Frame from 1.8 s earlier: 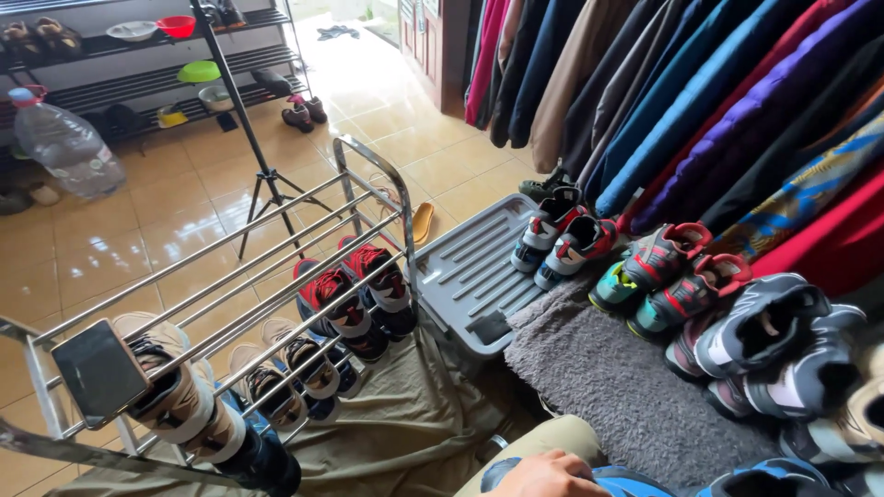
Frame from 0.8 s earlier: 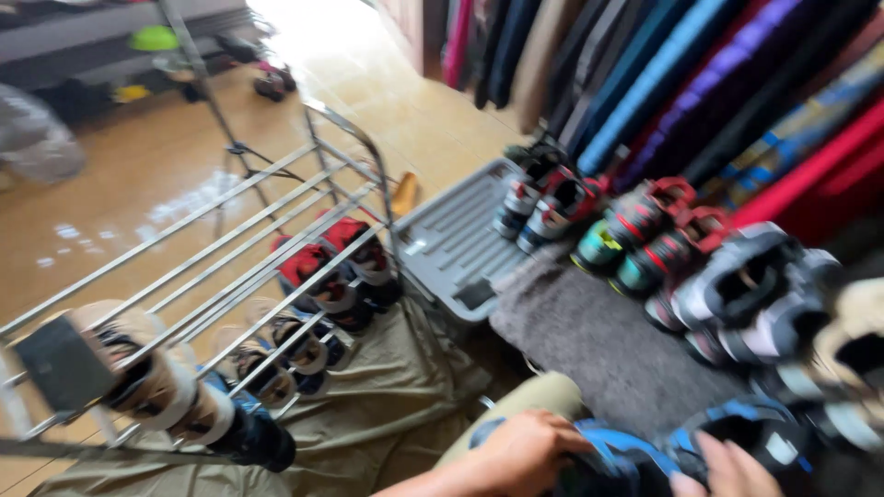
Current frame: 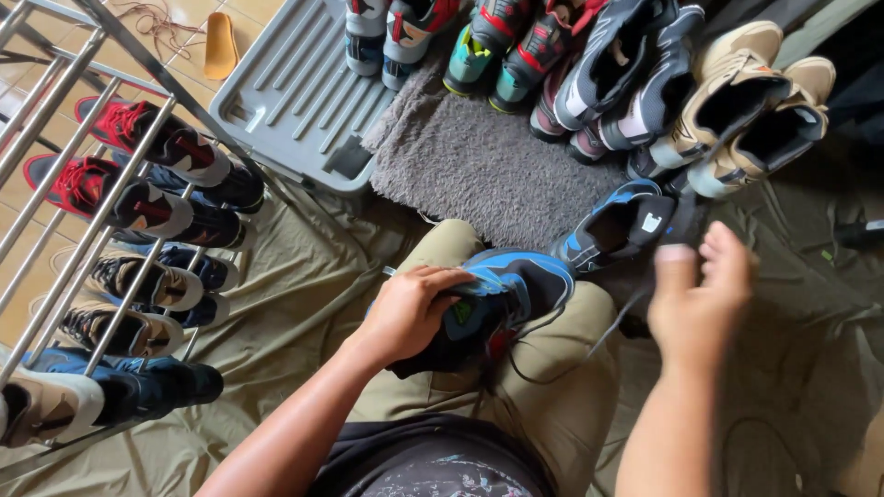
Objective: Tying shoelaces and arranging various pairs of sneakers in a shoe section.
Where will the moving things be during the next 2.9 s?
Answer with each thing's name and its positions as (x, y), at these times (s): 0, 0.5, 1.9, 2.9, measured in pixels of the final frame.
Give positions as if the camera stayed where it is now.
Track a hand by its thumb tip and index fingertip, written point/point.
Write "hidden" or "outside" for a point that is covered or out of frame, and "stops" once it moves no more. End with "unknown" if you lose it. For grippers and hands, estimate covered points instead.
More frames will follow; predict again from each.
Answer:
dark shoelace: (580, 359) (544, 318) (558, 344) (528, 306)
left hand: (457, 301)/(471, 278) (458, 311)/(473, 281) (437, 303)/(459, 280) (441, 293)/(452, 274)
right hand: (674, 249)/(705, 233) (512, 324)/(509, 313) (614, 365)/(625, 326) (511, 319)/(555, 276)

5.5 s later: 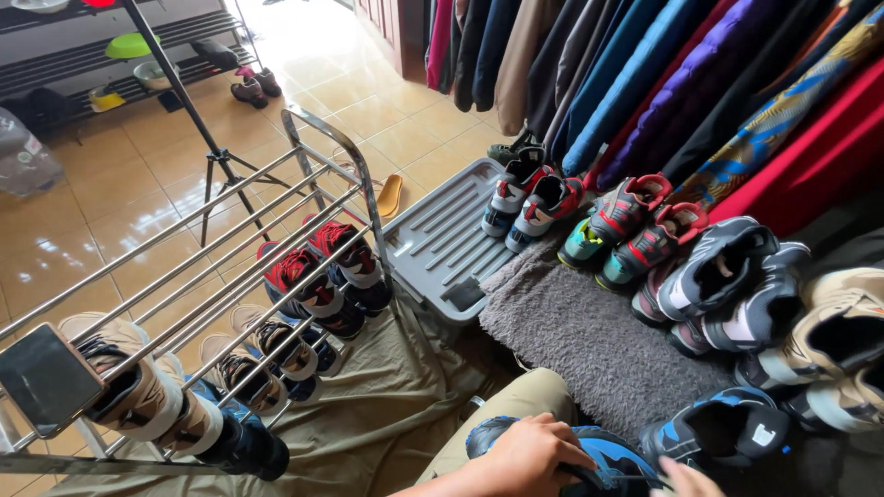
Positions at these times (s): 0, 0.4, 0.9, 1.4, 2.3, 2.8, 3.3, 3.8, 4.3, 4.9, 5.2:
blue and black sneaker: (587, 460) (593, 458) (576, 459) (564, 453) (570, 456) (575, 456) (570, 451) (576, 448) (562, 435) (558, 419) (580, 450)
dark shoelace: hidden hidden (628, 457) (601, 446) (606, 448) (692, 429) (662, 464) (675, 471) (630, 489) (642, 482) outside
left hand: (568, 486)/(589, 469) (563, 473)/(587, 459) (564, 462)/(588, 449) (567, 440)/(582, 432) (566, 444)/(584, 433) (565, 449)/(585, 439) (565, 443)/(583, 430) (548, 436)/(575, 423) (532, 405)/(549, 395) (525, 395)/(541, 381) (553, 442)/(567, 423)
right hand: (655, 489)/(662, 461) (662, 489)/(655, 479) (655, 469)/(650, 458) (611, 451)/(604, 437) (618, 450)/(610, 440) (778, 433)/(771, 424) (589, 464)/(610, 487) (612, 477)/(615, 481) outside outside outside/(674, 480)

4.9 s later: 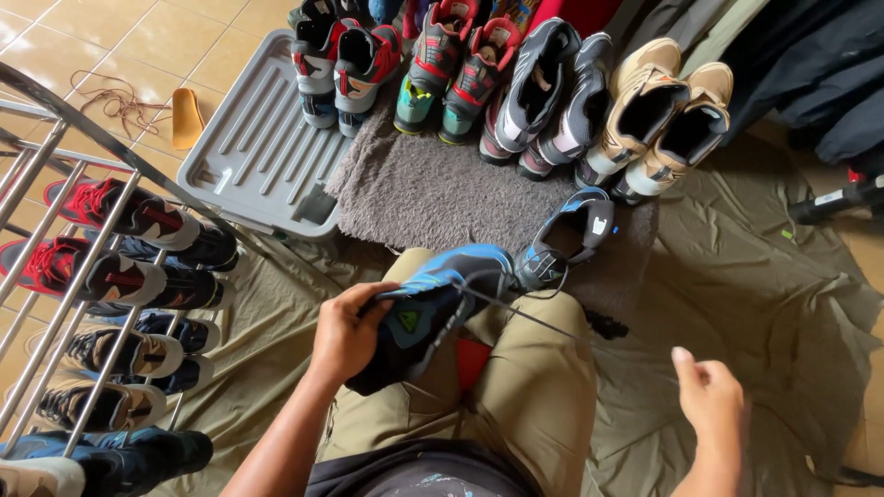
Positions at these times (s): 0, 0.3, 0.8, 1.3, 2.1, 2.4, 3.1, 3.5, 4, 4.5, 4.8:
blue and black sneaker: (425, 315) (451, 333) (452, 337) (453, 345) (436, 318) (381, 306) (431, 370) (410, 388) stops
dark shoelace: (532, 318) (506, 354) (512, 330) (558, 305) (523, 357) (500, 392) (494, 316) (571, 357) (480, 331) (495, 361) (480, 332)
left hand: (386, 307)/(397, 287) (426, 338)/(433, 315) (457, 364)/(463, 346) (469, 385)/(478, 365) (417, 304)/(431, 292) (331, 279)/(364, 275) (423, 323)/(444, 339) (423, 323)/(448, 338) (438, 315)/(452, 338) (433, 330)/(451, 338) (443, 316)/(458, 337)
right hand: (681, 357)/(691, 379) (524, 364)/(543, 313) (512, 329)/(511, 320) (519, 326)/(524, 303) (527, 329)/(522, 321) unknown

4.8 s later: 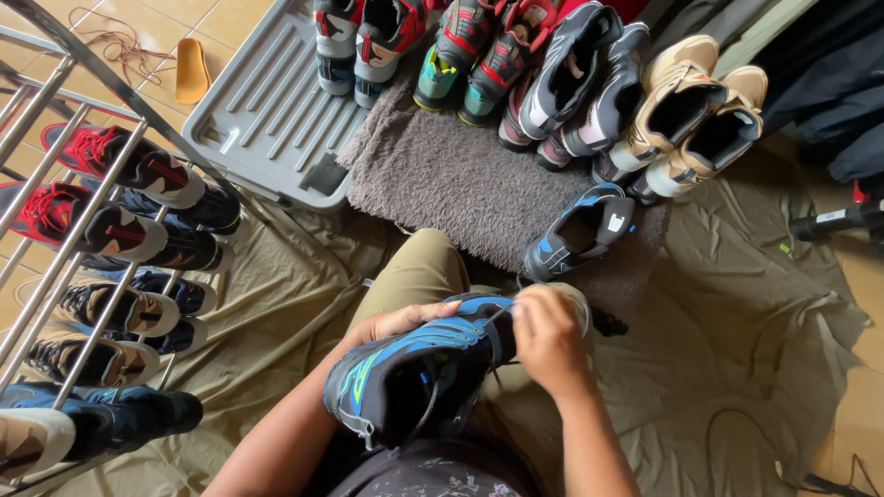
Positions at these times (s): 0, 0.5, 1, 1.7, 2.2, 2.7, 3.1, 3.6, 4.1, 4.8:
blue and black sneaker: (418, 367) (430, 354) (438, 350) (441, 353) (439, 350) (450, 358) (450, 347) (476, 350) (516, 349) (475, 172)
dark shoelace: (500, 315) (542, 319) (559, 313) (580, 329) (550, 326) (565, 320) (557, 323) (529, 390) (591, 366) (528, 326)
left hand: (459, 294)/(469, 317) (447, 287)/(470, 302) (446, 285)/(461, 300) (447, 285)/(468, 301) (442, 281)/(467, 297) (448, 289)/(465, 308) (441, 277)/(462, 303) (439, 294)/(462, 316) (455, 338)/(448, 335) (458, 196)/(441, 177)
right hand: (522, 302)/(519, 306) (525, 342)/(523, 322) (528, 338)/(525, 332) (508, 346)/(506, 323) (597, 347)/(597, 343) (512, 342)/(511, 324) (578, 338)/(576, 329) (541, 357)/(533, 342) (584, 323)/(577, 325) (550, 320)/(542, 302)

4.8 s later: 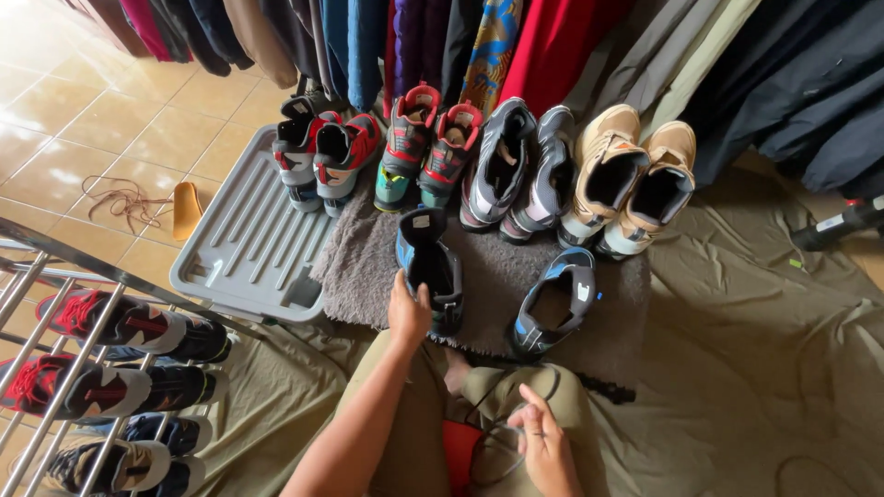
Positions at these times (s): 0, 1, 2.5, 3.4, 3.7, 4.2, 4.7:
dark shoelace: (508, 421) (518, 438) (468, 423) (503, 431) (527, 440) outside (493, 470)
left hand: (423, 290)/(405, 274) (502, 425)/(499, 426) (430, 350)/(429, 385) (454, 365)/(510, 403) (498, 430)/(502, 426) outside (472, 476)/(490, 471)
right hand: (528, 412)/(521, 391) (544, 443)/(538, 432) (477, 426)/(476, 415) (547, 447)/(552, 445) (561, 451)/(565, 448) outside/(521, 443) (489, 484)/(479, 445)

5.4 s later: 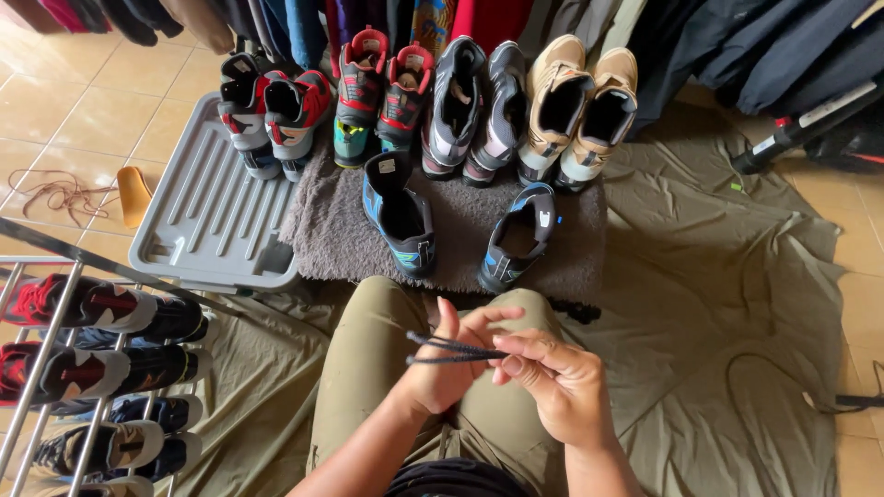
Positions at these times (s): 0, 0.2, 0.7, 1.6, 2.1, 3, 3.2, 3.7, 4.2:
dark shoelace: (459, 351) (473, 337) (499, 330) (479, 351) (476, 356) (471, 365) (481, 358) (481, 374) (446, 347)
left hand: (430, 297)/(514, 310) (410, 278)/(508, 309) (470, 328)/(470, 320) (446, 353)/(451, 350) (469, 348)/(486, 319) (464, 382)/(448, 384) (466, 381)/(461, 376) (459, 384)/(462, 377) (441, 363)/(441, 350)
right hand: (505, 368)/(499, 347) (513, 349)/(507, 332) (537, 345)/(530, 330) (505, 352)/(487, 341) (483, 365)/(464, 351) (483, 369)/(473, 363) (479, 356)/(477, 358) (475, 353)/(471, 354) (461, 389)/(465, 392)

